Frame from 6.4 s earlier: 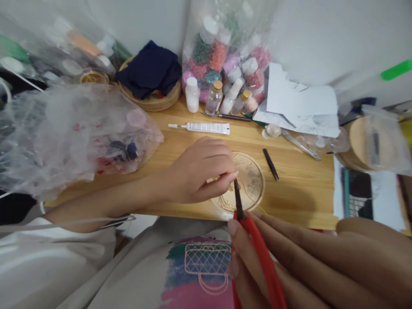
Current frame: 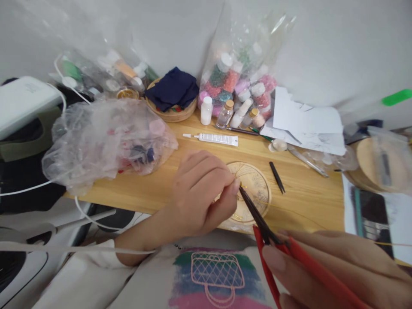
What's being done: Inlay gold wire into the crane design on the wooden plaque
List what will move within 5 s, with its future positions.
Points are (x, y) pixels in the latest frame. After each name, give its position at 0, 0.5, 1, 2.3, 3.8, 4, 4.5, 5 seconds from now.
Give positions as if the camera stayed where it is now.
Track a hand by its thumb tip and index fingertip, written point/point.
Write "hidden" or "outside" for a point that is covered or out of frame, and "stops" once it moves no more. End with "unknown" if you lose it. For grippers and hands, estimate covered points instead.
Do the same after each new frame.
red-handled scissors: hidden hidden (253, 163) (335, 168) hidden (303, 173) stops
black tweezers: (277, 177) (277, 177) (277, 177) (277, 177) (290, 153) (277, 151) (269, 153) (264, 154)
small piece of gold wire: (239, 183) (241, 183) hidden (238, 152) (241, 166) (240, 164) (244, 169) (241, 169)
left hand: (235, 180)/(234, 194) (234, 177)/(232, 192) (223, 139)/(220, 152) (235, 149)/(229, 161) (239, 161)/(234, 170) (238, 162)/(235, 170) (241, 163)/(238, 173) (243, 166)/(241, 177)

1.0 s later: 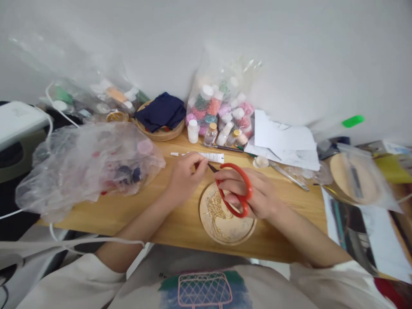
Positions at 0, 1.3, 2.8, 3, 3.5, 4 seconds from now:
red-handled scissors: (230, 185) (306, 187) hidden (285, 189) stops
black tweezers: (262, 192) (262, 192) (258, 177) (251, 176) (248, 182) (245, 182)
small piece of gold wire: hidden (221, 172) (224, 185) (223, 183) (226, 189) (224, 188)
left hand: (206, 160)/(204, 172) (218, 169)/(213, 180) (222, 180)/(218, 189) (222, 181)/(219, 189) (224, 182)/(222, 192) (225, 186)/(223, 197)
right hand: (219, 190)/(214, 187) (291, 170)/(293, 177) (255, 180)/(259, 176) (251, 176)/(252, 173) (250, 177)/(250, 180) (245, 179)/(246, 181)

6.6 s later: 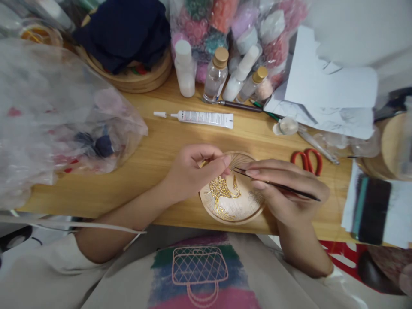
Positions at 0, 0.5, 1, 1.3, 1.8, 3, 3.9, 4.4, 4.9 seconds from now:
black tweezers: (277, 185) (278, 186) (278, 187) (280, 187) (285, 185) (278, 193) (281, 194) (299, 183) (291, 176)
small piece of gold wire: (232, 169) (233, 169) (233, 169) (235, 171) (237, 169) (234, 169) (236, 169) (241, 172) (243, 178)
left hand: (230, 157)/(228, 178) (231, 160)/(229, 178) (233, 162)/(229, 178) (235, 163)/(228, 181) (234, 159)/(232, 179) (232, 159)/(226, 178) (239, 162)/(227, 178) (238, 164)/(235, 182) (246, 174)/(240, 189)
right hand: (247, 182)/(255, 175) (248, 184)/(255, 177) (249, 184)/(256, 177) (250, 185)/(257, 176) (251, 182)/(260, 174) (246, 186)/(251, 178) (248, 186)/(252, 177) (267, 180)/(271, 174) (273, 174)/(269, 173)

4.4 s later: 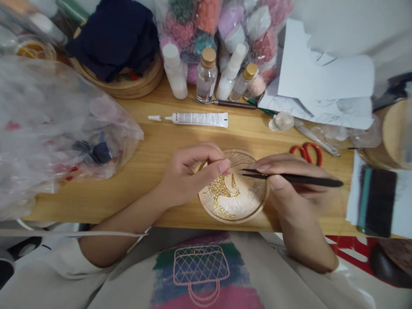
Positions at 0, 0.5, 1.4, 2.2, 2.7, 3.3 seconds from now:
black tweezers: (291, 178) (282, 171) (271, 166) (268, 166) (267, 167) (266, 164)
small piece of gold wire: (234, 170) (236, 176) (237, 179) (232, 178) (231, 178) (238, 178)
left hand: (231, 163)/(229, 180) (239, 172)/(234, 188) (241, 175)/(234, 191) (230, 173)/(225, 189) (231, 173)/(224, 188) (236, 168)/(235, 183)
right hand: (260, 177)/(263, 170) (266, 171)/(261, 170) (255, 167)/(251, 173) (251, 167)/(248, 174) (250, 167)/(247, 171) (259, 162)/(254, 169)

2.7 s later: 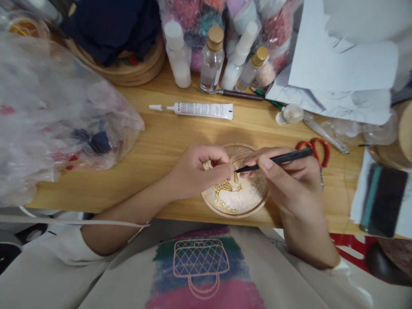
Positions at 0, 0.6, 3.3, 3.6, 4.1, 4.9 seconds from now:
left hand: (234, 167)/(227, 182) (241, 162)/(239, 177) unknown
right hand: (256, 160)/(252, 164) (267, 154)/(260, 162) unknown

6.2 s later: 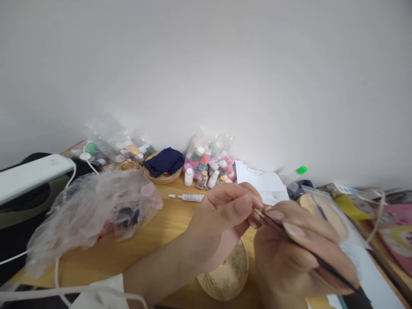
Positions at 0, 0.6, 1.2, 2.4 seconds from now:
black tweezers: (305, 250) (302, 248) (307, 253) (325, 240)
small piece of gold wire: (258, 211) (256, 208) (256, 209) (256, 200)
left hand: (257, 200)/(252, 211) (256, 193)/(251, 207) (256, 196)/(251, 210) (262, 192)/(253, 204)
right hand: (288, 248)/(279, 232) (284, 247)/(278, 232) (280, 248)/(276, 230) (310, 227)/(293, 208)

